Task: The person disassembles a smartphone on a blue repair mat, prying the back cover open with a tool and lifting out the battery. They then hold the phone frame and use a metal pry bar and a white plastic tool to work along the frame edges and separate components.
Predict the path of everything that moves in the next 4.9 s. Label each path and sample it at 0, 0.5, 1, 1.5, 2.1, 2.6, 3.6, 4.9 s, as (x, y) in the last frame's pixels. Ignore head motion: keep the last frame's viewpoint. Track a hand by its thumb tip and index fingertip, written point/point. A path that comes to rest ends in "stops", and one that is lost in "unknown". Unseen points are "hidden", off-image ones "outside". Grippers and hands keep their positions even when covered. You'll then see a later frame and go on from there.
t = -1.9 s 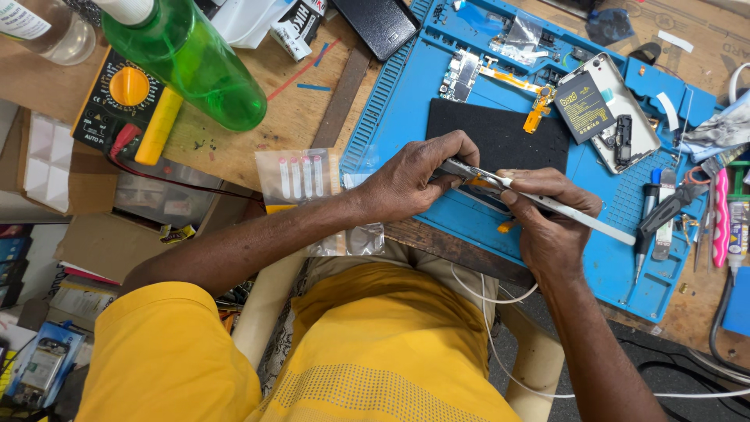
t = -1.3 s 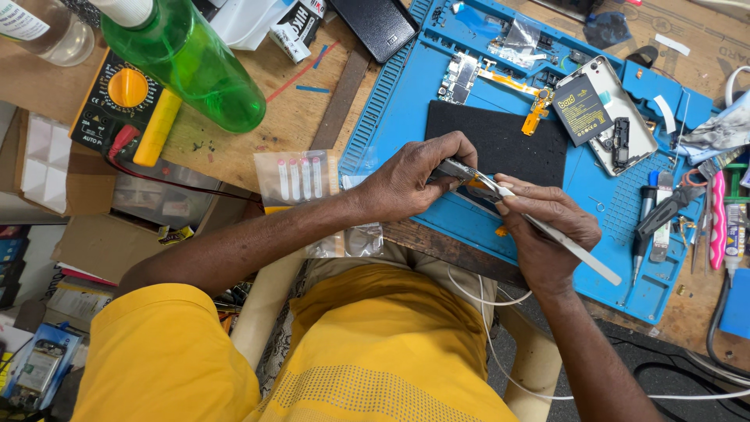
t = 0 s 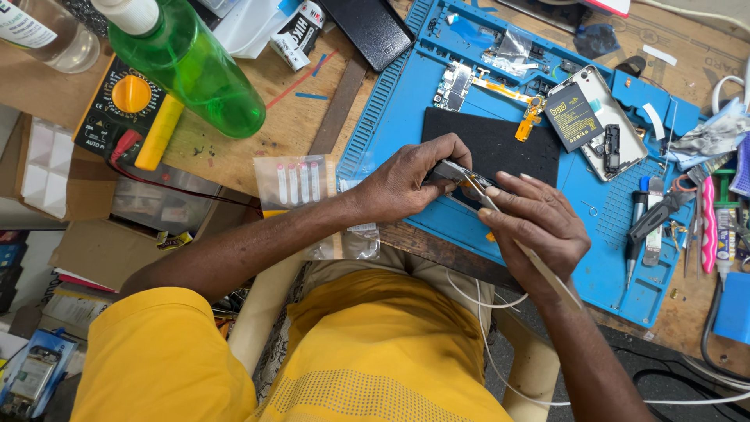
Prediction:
long metal tweezers: (524, 246) (502, 248) (521, 252) (538, 242) (551, 216) (546, 203) (532, 203) (503, 198)
right hand: (483, 213)/(483, 215) (476, 224)/(472, 224) (482, 223)/(484, 222) (493, 215)/(499, 214) (506, 205)/(514, 201) (510, 200)/(521, 193) (497, 186)/(500, 167) (479, 186)/(489, 180)

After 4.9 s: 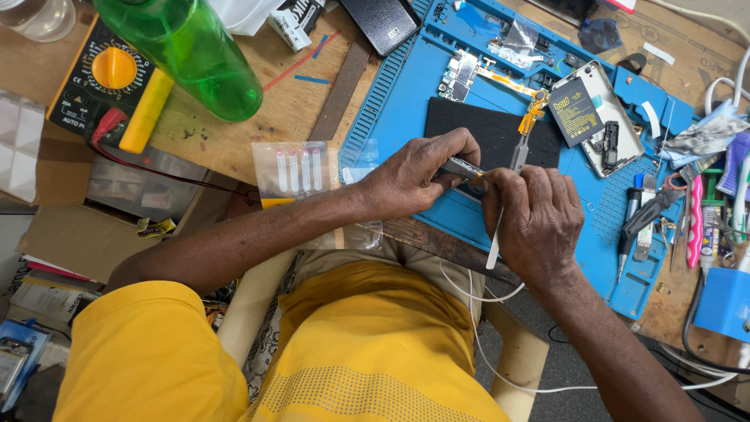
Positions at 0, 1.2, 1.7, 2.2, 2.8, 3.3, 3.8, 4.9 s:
smartphone frame with orange flex cables: (472, 178) (513, 167) (494, 180) (503, 172) (503, 172) (498, 176) (499, 184) (504, 208)
long metal tweezers: (509, 193) (585, 201) (586, 200) (561, 202) (428, 187) (620, 233) (632, 258) (586, 259)
zip bag with yellow label: (296, 192) (296, 192) (336, 140) (340, 132) (362, 106) (329, 96) stops
small clear bag with white strips: (363, 226) (363, 226) (398, 128) (410, 143) (426, 100) (407, 108) stops
left hand: (456, 182)/(469, 163) (476, 148)/(485, 113) outside outside/(472, 8) outside (460, 174)/(477, 123) (442, 193)/(481, 132) (469, 196)/(482, 189)
right hand: (484, 180)/(496, 175) (548, 188)/(555, 171) (551, 178)/(556, 161) (524, 187)/(533, 168) (395, 177)/(401, 156) (614, 195)/(585, 172) (677, 295)/(609, 231) (534, 223)/(540, 209)

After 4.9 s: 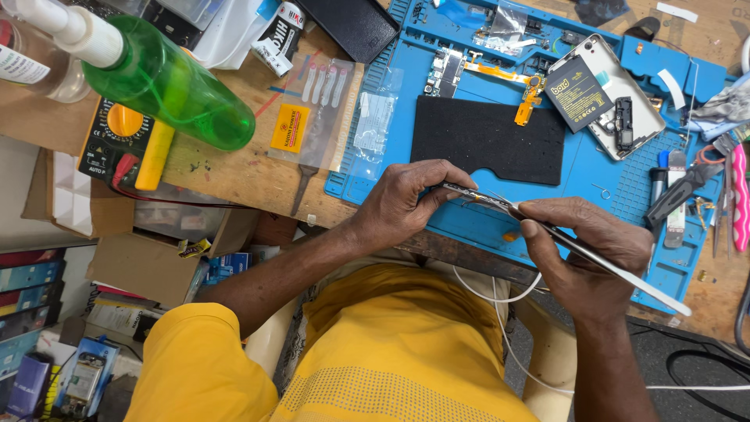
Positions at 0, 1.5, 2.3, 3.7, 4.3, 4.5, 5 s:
long metal tweezers: (582, 252) (540, 204) (565, 202) (509, 183) (603, 245) (603, 245) (608, 235)
right hand: (526, 218)/(528, 203) (496, 198)/(507, 181) (511, 192)/(518, 168) (494, 190)/(492, 159) (552, 229)/(562, 203) (536, 227)/(550, 203) (539, 213)/(553, 199)

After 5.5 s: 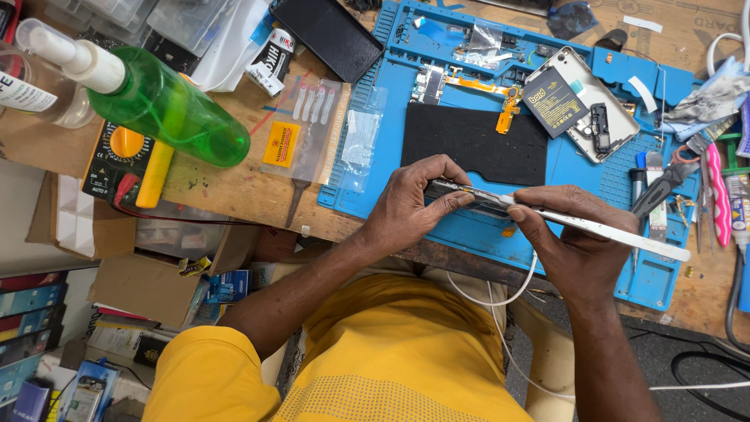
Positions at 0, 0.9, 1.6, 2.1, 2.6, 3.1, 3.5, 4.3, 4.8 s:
long metal tweezers: (577, 223) (533, 263) (536, 242) (536, 250) (526, 237) (540, 256) (538, 257) (538, 240) (523, 272)
right hand: (515, 204)/(525, 192) (493, 226)/(508, 217) (510, 221)/(513, 208) (507, 224)/(510, 210) (516, 225)/(510, 213) (511, 233)/(512, 220) (510, 233)/(511, 218) (524, 228)/(517, 216) (493, 244)/(501, 232)

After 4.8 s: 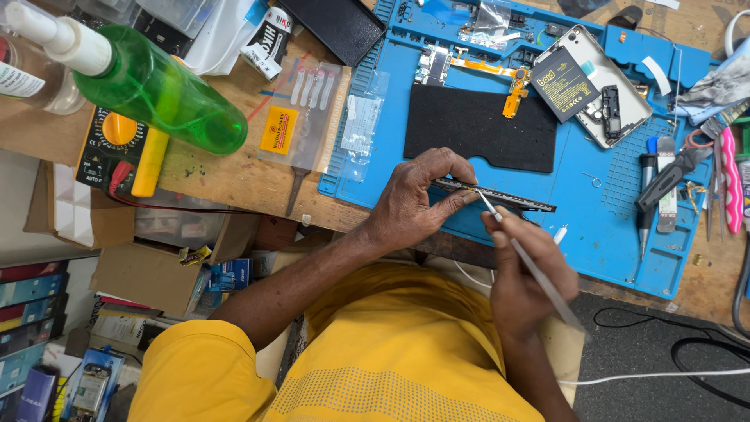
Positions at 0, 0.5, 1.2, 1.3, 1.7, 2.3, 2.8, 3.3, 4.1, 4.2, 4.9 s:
long metal tweezers: (530, 260) (548, 252) (562, 244) (564, 243) (573, 233) (593, 199) (569, 207) (554, 215) (550, 220) stops
right hand: (499, 232)/(507, 219) (513, 225)/(515, 209) (524, 211)/(524, 197) (524, 208)/(523, 196) (516, 210)/(525, 194) (588, 193)/(574, 187) (554, 214)/(562, 203) (542, 222)/(549, 211) (546, 231)/(548, 224) stops

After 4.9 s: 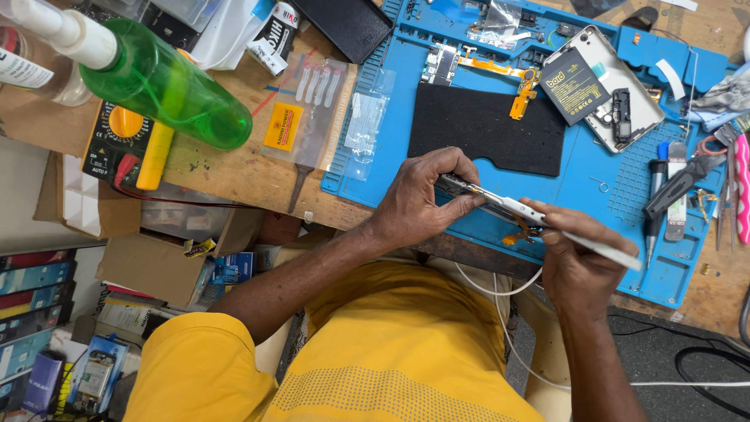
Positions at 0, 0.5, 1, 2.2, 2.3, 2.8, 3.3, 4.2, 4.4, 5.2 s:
long metal tweezers: (554, 229) (658, 230) (621, 225) (605, 218) (604, 218) (599, 228) (590, 188) (572, 188) (584, 202) (569, 231)
right hand: (547, 233)/(550, 225) (678, 232)/(658, 220) (551, 206)/(574, 206) (533, 204)/(555, 200) (532, 206)/(554, 202) (528, 211)/(553, 208) (544, 188)/(554, 190) (544, 185)/(549, 185) (542, 196)/(555, 196) (534, 224)/(544, 211)

